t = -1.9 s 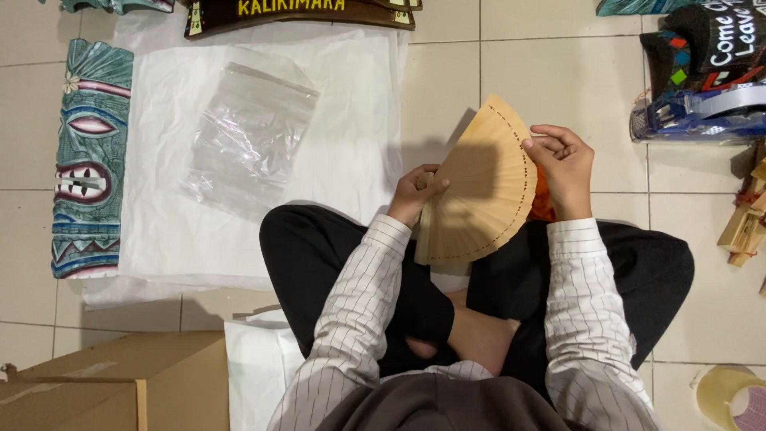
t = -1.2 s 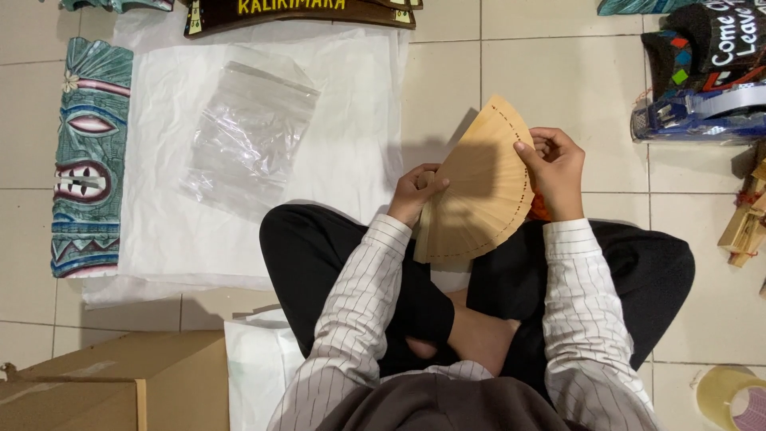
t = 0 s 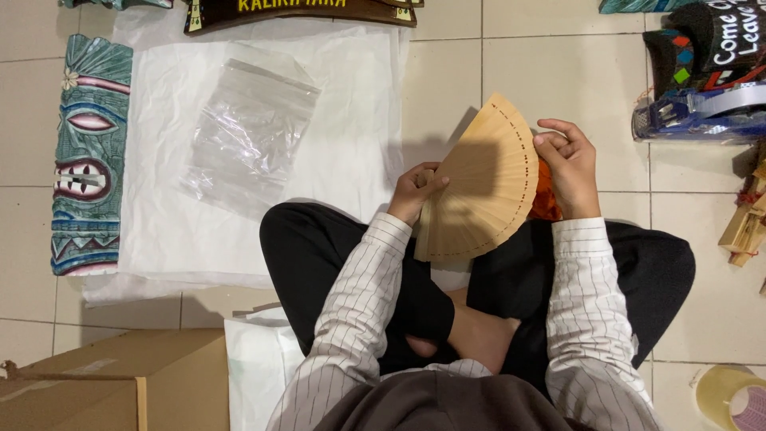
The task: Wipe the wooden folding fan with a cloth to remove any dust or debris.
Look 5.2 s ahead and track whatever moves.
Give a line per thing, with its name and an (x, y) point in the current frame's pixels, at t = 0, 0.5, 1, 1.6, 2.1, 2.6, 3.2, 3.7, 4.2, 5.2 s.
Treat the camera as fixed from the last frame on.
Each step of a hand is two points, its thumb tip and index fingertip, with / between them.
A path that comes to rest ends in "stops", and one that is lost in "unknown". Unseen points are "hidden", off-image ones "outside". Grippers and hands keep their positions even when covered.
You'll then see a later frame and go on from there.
right hand: (535, 138)/(542, 120) (533, 138)/(534, 120) (524, 139)/(538, 121) (533, 134)/(532, 124) (529, 134)/(539, 124) (529, 135)/(542, 124) (569, 122)/(568, 117) (569, 124)/(570, 123) (511, 145)/(532, 123) (526, 146)/(522, 153)

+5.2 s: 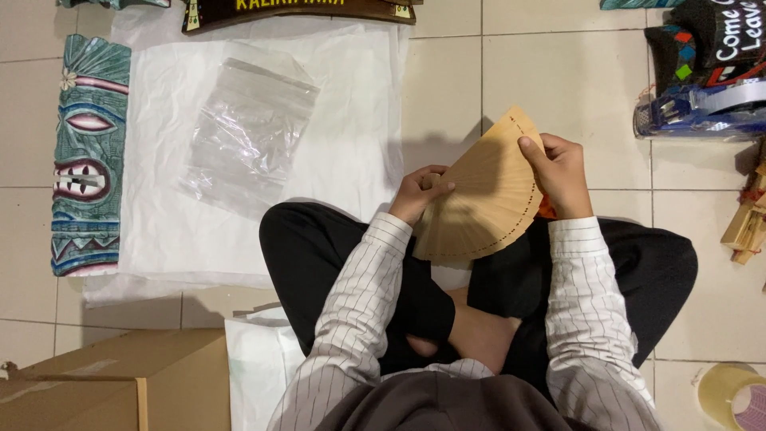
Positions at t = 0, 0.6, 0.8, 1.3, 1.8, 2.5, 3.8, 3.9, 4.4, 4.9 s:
right hand: (525, 144)/(520, 152) (515, 141)/(528, 137) (525, 132)/(528, 133) (521, 141)/(519, 148) (530, 131)/(534, 134) (509, 140)/(520, 136) (536, 126)/(531, 143) (536, 127)/(534, 140) (541, 131)/(538, 129) (517, 138)/(525, 138)

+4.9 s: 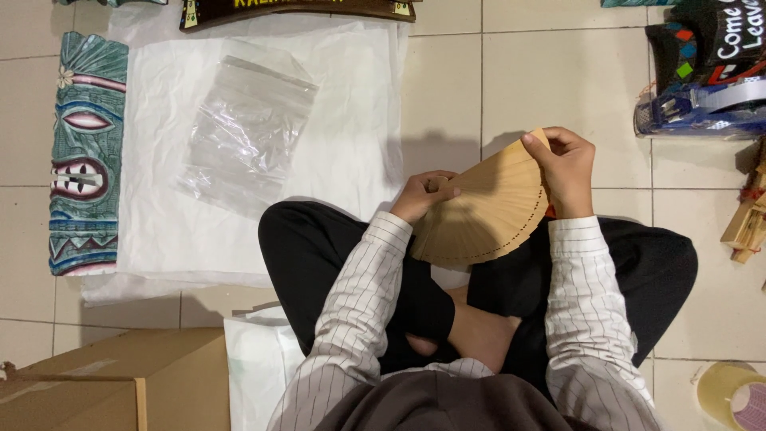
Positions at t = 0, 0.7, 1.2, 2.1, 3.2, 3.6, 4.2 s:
wooden folding fan with butterflies: (490, 205) (490, 204) (491, 204) (490, 200) (458, 142) (470, 115) (442, 138)
left hand: (462, 191)/(459, 175) (460, 191)/(457, 176) (460, 190)/(457, 175) (461, 188)/(456, 173) (437, 180)/(448, 182) (464, 200)/(455, 176) (441, 162)/(429, 152)
right hand: (517, 136)/(525, 136) (535, 135)/(528, 134) (526, 144)/(533, 136) (527, 141)/(535, 130) (460, 223)/(468, 172) (489, 153)/(498, 136) (461, 168)/(467, 149)

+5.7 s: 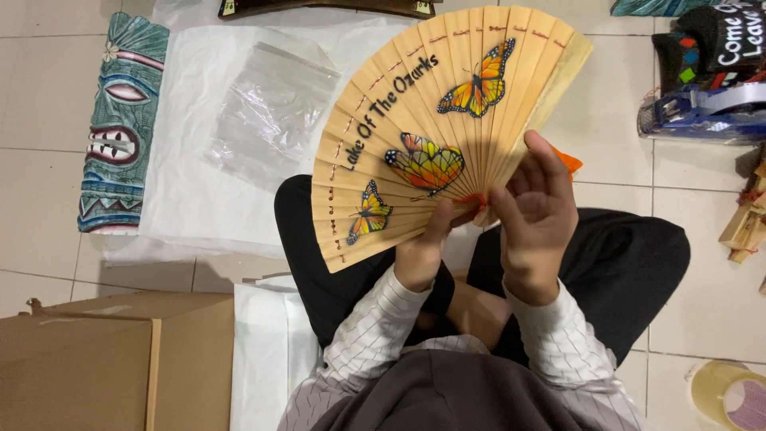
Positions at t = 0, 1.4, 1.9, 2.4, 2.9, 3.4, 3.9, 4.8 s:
wooden folding fan with butterflies: (429, 126) (567, 140) (591, 119) (552, 120) (579, 127) (532, 106) (483, 120) (394, 136)
orange cloth: (569, 164) (569, 164) (569, 164) (569, 164) (569, 164) (569, 164) (569, 164) (517, 179)
left hand: (450, 209)/(443, 172) (506, 232)/(507, 238) (501, 238)/(494, 219) (492, 199)/(502, 201) (493, 211)/(492, 206) (488, 202)/(475, 187) (439, 188)/(435, 169) (433, 188)/(400, 156)
right hand: (489, 189)/(535, 137) (556, 225)/(615, 193) (587, 199)/(620, 173) (539, 193)/(577, 169) (557, 193)/(591, 172) (543, 176)/(553, 163) (510, 167)/(516, 164) (526, 192)/(519, 177)

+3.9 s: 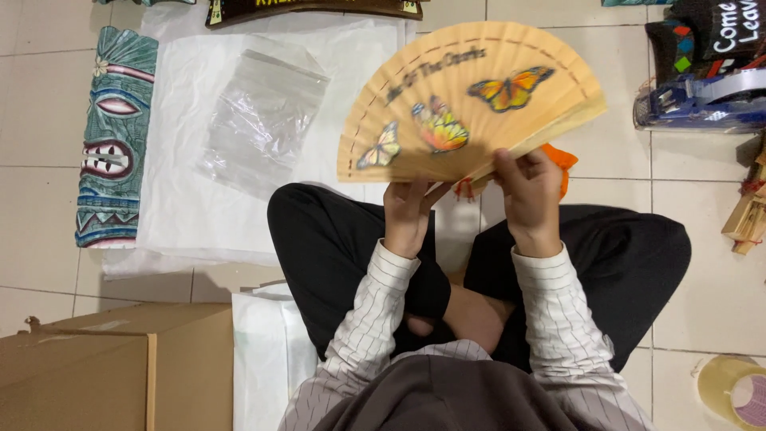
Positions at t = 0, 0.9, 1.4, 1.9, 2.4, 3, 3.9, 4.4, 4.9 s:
wooden folding fan with butterflies: (467, 102) (376, 123) (376, 126) (363, 127) (378, 127) (384, 133) (400, 130) (398, 127) (379, 127)
orange cloth: (559, 165) (508, 162) (493, 163) (438, 231) (438, 201) (475, 184) (471, 193) (474, 197) (496, 177)
left hand: (426, 174)/(422, 155) (418, 174)/(384, 143) (405, 175)/(394, 155) (411, 173)/(381, 154) (418, 183)/(391, 159) (421, 178)/(397, 158) (434, 179)/(403, 151) (433, 183)/(399, 150) (418, 178)/(383, 151)
right hand: (495, 149)/(502, 145) (518, 176)/(511, 161) (511, 145)/(492, 152) (444, 238)/(431, 228) (472, 191)/(457, 199) (491, 194)/(460, 181) (455, 197)/(449, 186) (448, 203)/(456, 197) (502, 162)/(507, 159)

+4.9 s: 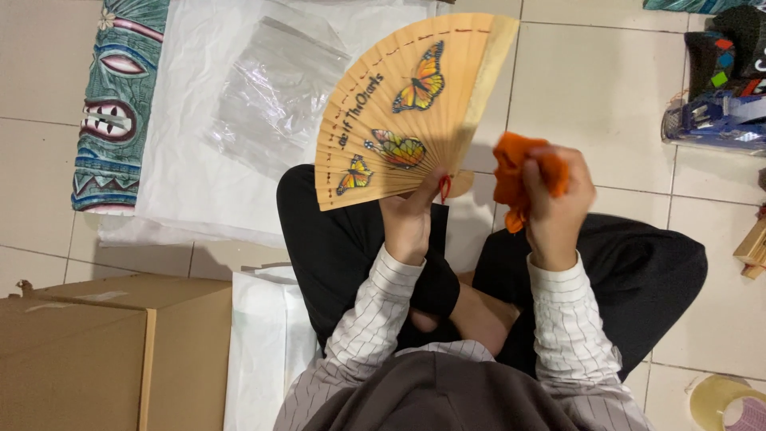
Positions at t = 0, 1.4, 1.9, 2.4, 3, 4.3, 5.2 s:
wooden folding fan with butterflies: (405, 110) (509, 66) (398, 120) (385, 127) (402, 132) (447, 132) (451, 146)
orange cloth: (523, 175) (495, 195) (469, 209) (460, 188) (470, 193) (588, 149) (463, 178)
left hand: (441, 168)/(406, 136) (447, 171)/(439, 155) (434, 163)/(403, 139) (433, 161)/(390, 133) (447, 167)/(401, 136) (454, 180)/(446, 169) (449, 178)/(443, 170)
right hand: (532, 159)/(538, 156) (494, 171)/(497, 183) (442, 187)/(447, 194) (469, 193)/(449, 162) (478, 201)/(464, 166) (587, 157)/(594, 122) (482, 196)/(450, 169)

